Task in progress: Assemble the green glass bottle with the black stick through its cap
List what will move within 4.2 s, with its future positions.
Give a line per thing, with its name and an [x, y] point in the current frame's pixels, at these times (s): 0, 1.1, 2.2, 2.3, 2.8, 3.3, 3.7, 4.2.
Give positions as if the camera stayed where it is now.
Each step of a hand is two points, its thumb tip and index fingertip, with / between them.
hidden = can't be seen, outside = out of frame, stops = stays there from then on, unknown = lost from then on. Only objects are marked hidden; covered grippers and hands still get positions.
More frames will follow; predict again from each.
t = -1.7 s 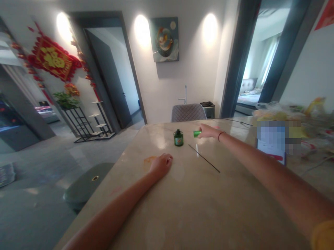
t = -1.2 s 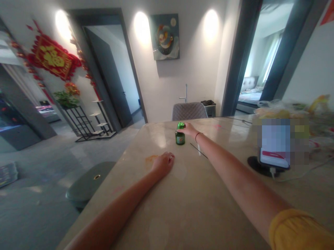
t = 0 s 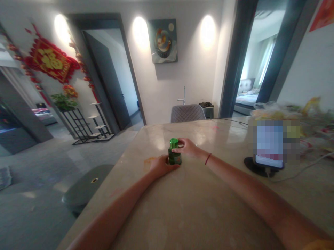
green glass bottle: [175, 157] [175, 156] [174, 156] [174, 155] [175, 146] stops
shiny green cap: [174, 143] [174, 144] [173, 144] [174, 142] [174, 135] stops
thin black stick: [202, 157] [202, 157] [202, 157] [202, 157] [202, 157] [187, 145] [182, 144] [192, 153]
short white stick: [197, 151] [197, 151] [197, 151] [197, 151] [197, 151] [187, 143] [183, 142] [184, 143]
left hand: [178, 166]/[172, 161] [178, 166]/[171, 162] [178, 166]/[172, 161] [177, 164]/[171, 159] [174, 162]/[173, 158] [177, 162]/[177, 152] [172, 158]/[171, 158] [164, 146]/[164, 165]
right hand: [172, 152]/[172, 145] [184, 137]/[181, 138] [174, 150]/[174, 137] [173, 148]/[174, 136] [188, 140]/[189, 141] [192, 148]/[189, 148] [182, 146]/[184, 146] [197, 142]/[203, 156]

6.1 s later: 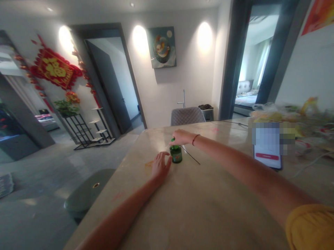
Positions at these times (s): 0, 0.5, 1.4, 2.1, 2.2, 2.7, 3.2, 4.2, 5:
green glass bottle: [176, 154] [178, 160] [180, 164] [181, 164] [181, 164] [183, 166] [183, 166] [181, 165] [154, 164]
shiny green cap: [174, 141] [175, 146] [179, 151] [181, 151] [181, 150] [182, 151] [182, 151] [181, 150] [165, 152]
left hand: [170, 157]/[170, 157] [174, 159]/[170, 156] [184, 173]/[179, 157] [185, 174]/[180, 158] [185, 173]/[180, 158] [185, 174]/[181, 159] [186, 173]/[180, 158] [187, 168]/[186, 152] [165, 166]/[162, 158]
right hand: [169, 144]/[175, 141] [171, 149]/[176, 146] [177, 159]/[176, 149] [180, 158]/[178, 149] [179, 158]/[178, 148] [180, 158]/[180, 149] [182, 159]/[178, 149] [180, 158]/[178, 151] [175, 145]/[174, 140]

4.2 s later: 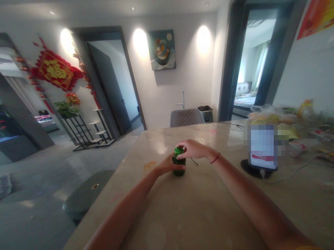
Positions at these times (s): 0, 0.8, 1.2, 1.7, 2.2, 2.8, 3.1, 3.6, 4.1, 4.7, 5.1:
green glass bottle: [179, 165] [153, 165] [160, 166] [163, 163] [168, 159] [168, 160] [169, 160] [170, 162] [170, 163] [179, 151] [177, 149]
shiny green cap: [179, 151] [163, 153] [171, 158] [174, 152] [176, 143] [174, 146] [175, 146] [176, 149] [176, 149] [188, 139] [186, 137]
left hand: [185, 168]/[184, 153] [164, 166]/[161, 159] [170, 171]/[168, 162] [174, 168]/[170, 157] [179, 159]/[173, 150] [180, 161]/[173, 152] [180, 162]/[173, 153] [182, 164]/[174, 155] [181, 165]/[173, 157] [190, 153]/[184, 147] [189, 153]/[182, 147]
right hand: [178, 159]/[176, 152] [174, 147]/[172, 141] [169, 154]/[174, 154] [170, 152]/[174, 153] [171, 146]/[173, 143] [175, 147]/[176, 139] [177, 151]/[175, 138] [177, 150]/[176, 139] [178, 153]/[176, 143] [189, 142]/[187, 136] [187, 141]/[187, 135]

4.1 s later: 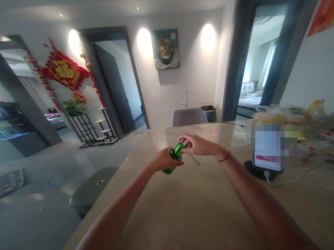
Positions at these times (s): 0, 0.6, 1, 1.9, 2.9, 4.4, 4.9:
green glass bottle: [172, 161] [181, 150] [179, 148] stops
shiny green cap: [178, 148] [190, 138] [189, 136] [184, 136] [188, 137] [193, 130] [201, 144]
left hand: [183, 164]/[175, 155] [192, 153]/[186, 146] [191, 152]/[185, 146] [187, 152]/[181, 147] [189, 153]/[185, 148] stops
right hand: [181, 152]/[178, 142] [191, 141]/[189, 135] [189, 140]/[190, 134] [186, 136]/[183, 129] [186, 137]/[185, 132] [192, 135]/[193, 128] [202, 148]/[199, 143]

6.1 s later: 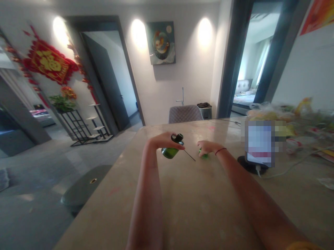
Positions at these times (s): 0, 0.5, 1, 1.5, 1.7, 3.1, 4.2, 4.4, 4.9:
green glass bottle: [173, 147] [173, 145] [173, 140] [174, 125] [176, 122] [174, 153] stops
shiny green cap: [202, 152] [199, 144] [201, 148] stops
thin black stick: [189, 155] [189, 155] [189, 155] [189, 155] [189, 155] hidden [182, 149] [186, 149] [186, 119]
left hand: [183, 149]/[179, 145] [183, 148]/[179, 143] [183, 140]/[178, 137] [181, 122]/[177, 118] [177, 115]/[177, 111] [172, 155]/[172, 146] [173, 160]/[170, 151] stops
right hand: [201, 156]/[197, 149] [200, 144]/[195, 134] [186, 148]/[182, 138] [174, 138]/[173, 131] [176, 133]/[174, 129] [174, 165]/[173, 152] [186, 152]/[187, 153] [188, 150]/[188, 152] [181, 127]/[180, 131]

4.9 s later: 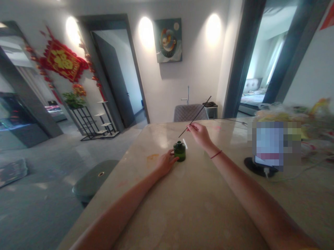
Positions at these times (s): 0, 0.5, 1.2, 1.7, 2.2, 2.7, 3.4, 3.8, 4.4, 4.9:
thin black stick: [195, 117] [185, 123] [188, 134] [186, 136] stops
short white stick: [185, 144] [185, 144] [185, 144] [185, 144] [187, 148] [184, 147] [182, 135] [183, 135] [182, 141] [181, 142]
right hand: [188, 126]/[186, 129] [181, 137]/[180, 138] [181, 138]/[181, 137] [187, 150]/[186, 152] [192, 149]/[190, 149] [184, 141]/[183, 139] [185, 127]/[186, 127] [186, 128]/[185, 127] [181, 140]/[178, 140] [181, 142]/[178, 141]

